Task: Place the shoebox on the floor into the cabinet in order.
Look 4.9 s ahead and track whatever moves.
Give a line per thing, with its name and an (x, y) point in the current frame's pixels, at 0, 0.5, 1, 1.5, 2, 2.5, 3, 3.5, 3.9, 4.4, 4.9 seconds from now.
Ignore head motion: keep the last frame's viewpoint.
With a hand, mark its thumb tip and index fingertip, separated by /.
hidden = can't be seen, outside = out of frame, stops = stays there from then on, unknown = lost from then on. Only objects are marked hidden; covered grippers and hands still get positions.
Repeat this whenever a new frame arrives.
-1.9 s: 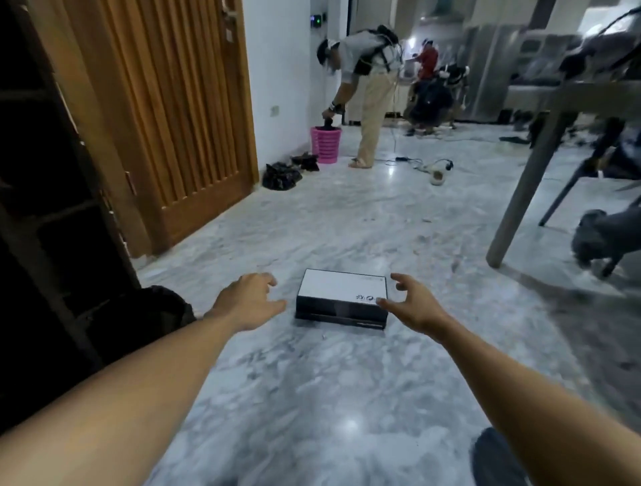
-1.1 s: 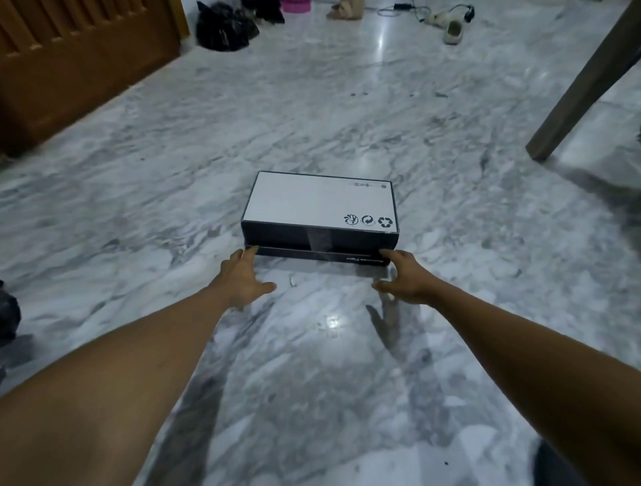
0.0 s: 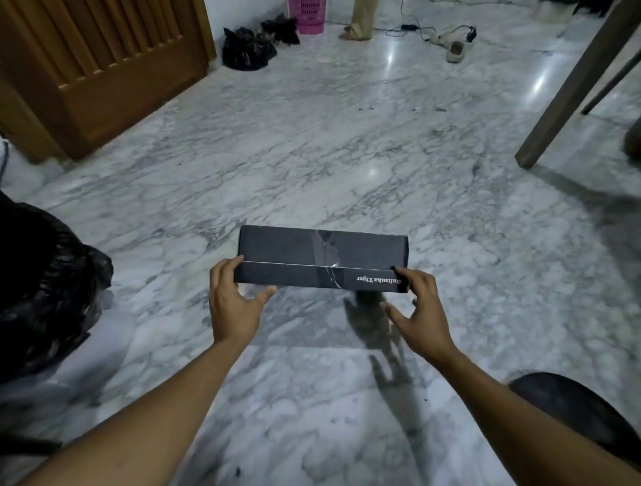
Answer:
dark gray Onitsuka Tiger shoebox: (322, 259) (315, 330) (316, 327) (318, 348) (307, 328) hidden hidden hidden hidden hidden hidden
left hand: (273, 287)/(243, 257) (256, 338)/(213, 303) (260, 380)/(231, 350) (278, 393)/(232, 334) (264, 375)/(213, 305) unknown
right hand: (384, 303)/(394, 268) (397, 340)/(408, 309) (384, 393)/(407, 333) (367, 399)/(416, 322) (366, 369)/(407, 291) unknown

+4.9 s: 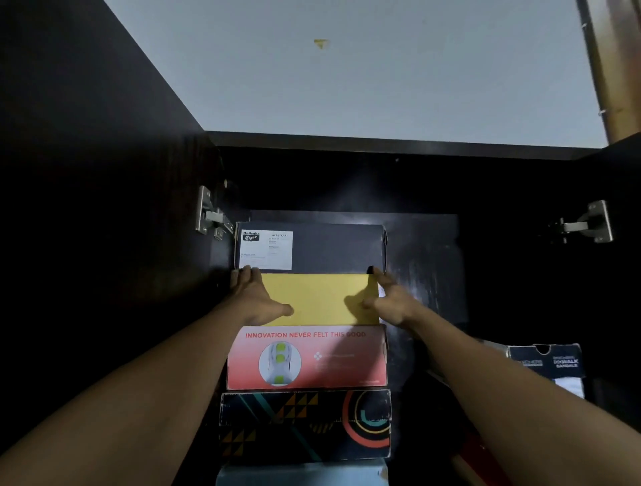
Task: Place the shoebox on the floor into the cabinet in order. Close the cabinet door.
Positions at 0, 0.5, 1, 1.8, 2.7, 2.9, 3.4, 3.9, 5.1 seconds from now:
dark wooden cabinet door: (100, 230) (100, 230) (100, 230) (251, 484) (295, 382) (289, 384) outside stops
dark wooden cabinet door: (619, 301) (619, 301) (619, 301) (619, 301) (619, 301) (619, 301) (619, 301) (619, 301) (524, 392)
left hand: (293, 306)/(252, 263) (312, 321)/(263, 277) unknown
right hand: (363, 299)/(372, 265) (385, 317)/(408, 271) unknown

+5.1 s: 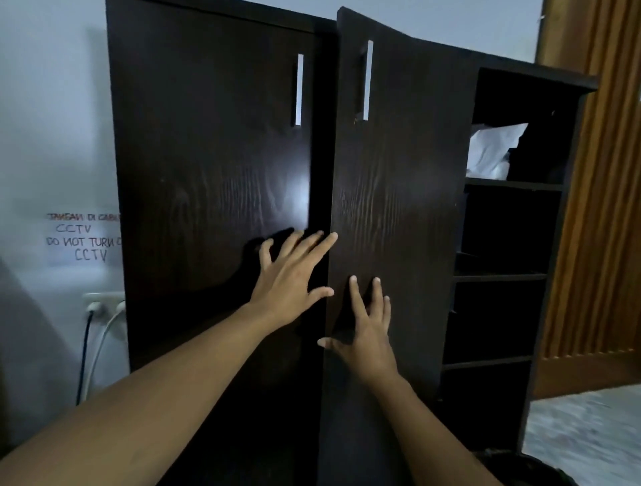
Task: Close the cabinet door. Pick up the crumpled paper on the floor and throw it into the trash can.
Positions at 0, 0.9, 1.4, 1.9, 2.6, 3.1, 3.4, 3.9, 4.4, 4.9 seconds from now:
dark wooden cabinet door: (396, 251) (379, 330) (383, 299) (336, 456) stops
left hand: (331, 286)/(331, 228) (314, 274)/(307, 234) (311, 293)/(312, 240) outside outside outside outside outside outside outside
right hand: (321, 341)/(355, 275) (320, 335)/(334, 278) (321, 333)/(337, 277) outside outside outside outside outside outside outside

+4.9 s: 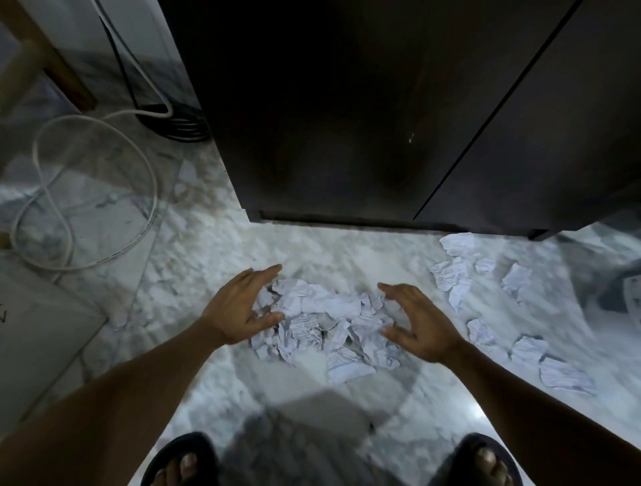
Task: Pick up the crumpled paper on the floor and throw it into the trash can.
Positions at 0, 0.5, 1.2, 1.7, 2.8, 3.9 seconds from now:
bunch of crumpled white paper: (292, 321) (308, 331) (305, 313) (316, 319) (312, 327) (310, 337)
bunch of crumpled white paper: (361, 331) (350, 338) (351, 318) (354, 320) (366, 326) (359, 338)
left hand: (285, 309)/(280, 266) (310, 372)/(313, 291) (300, 325)/(310, 297) (324, 338)/(323, 321) (333, 326)/(316, 310) (317, 336)/(320, 328)
right hand: (379, 324)/(380, 282) (353, 392)/(345, 303) (359, 329)/(355, 298) (356, 329)/(347, 304) (357, 319)/(362, 320) (350, 332)/(354, 335)

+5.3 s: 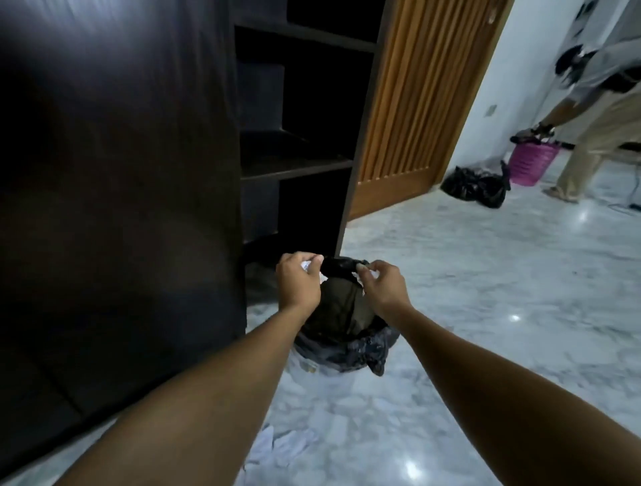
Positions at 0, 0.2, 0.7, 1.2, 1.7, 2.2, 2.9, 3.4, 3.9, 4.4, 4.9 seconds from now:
bunch of crumpled white paper: (311, 269) (332, 289) (329, 324) stops
bunch of crumpled white paper: (371, 274) (359, 288) (345, 322) stops
bunch of crumpled white paper: (173, 414) (173, 414) (173, 414) (173, 414) (173, 414) (173, 414) (178, 442) outside outside outside outside
bunch of crumpled white paper: (285, 445) (285, 445) (285, 445) (285, 445) (285, 445) (285, 445) (267, 437) (259, 460) (261, 470) (259, 477) outside
left hand: (317, 257)/(316, 262) (328, 270)/(330, 286) (329, 270)/(326, 265) (234, 264)/(236, 264) outside outside/(174, 476) (200, 455)/(192, 426) outside outside outside outside
right hand: (359, 263)/(361, 275) (361, 279)/(363, 297) (364, 274)/(363, 288) (306, 248)/(304, 263) (238, 450)/(254, 432) (236, 457)/(262, 420) (228, 445)/(225, 422) (234, 483)/(251, 432) outside/(231, 469) (248, 483)/(240, 471) outside/(249, 484)

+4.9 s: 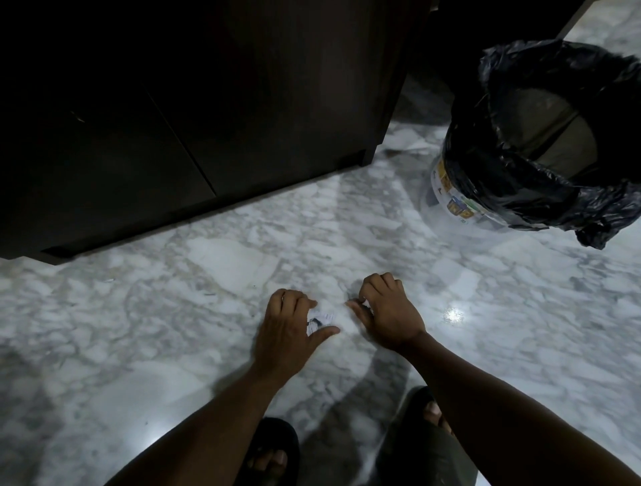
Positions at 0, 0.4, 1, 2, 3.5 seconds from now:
bunch of crumpled white paper: (314, 320) (309, 324) hidden (311, 332) (551, 77)
bunch of crumpled white paper: (366, 303) (362, 303) hidden (375, 306) outside
left hand: (341, 327)/(310, 305) (327, 312)/(308, 316) (325, 313)/(320, 315) (326, 317)/(321, 318) (559, 70)/(561, 78)
right hand: (350, 300)/(364, 302) (353, 297)/(366, 304) (351, 299)/(365, 305) (363, 298)/(366, 301) outside

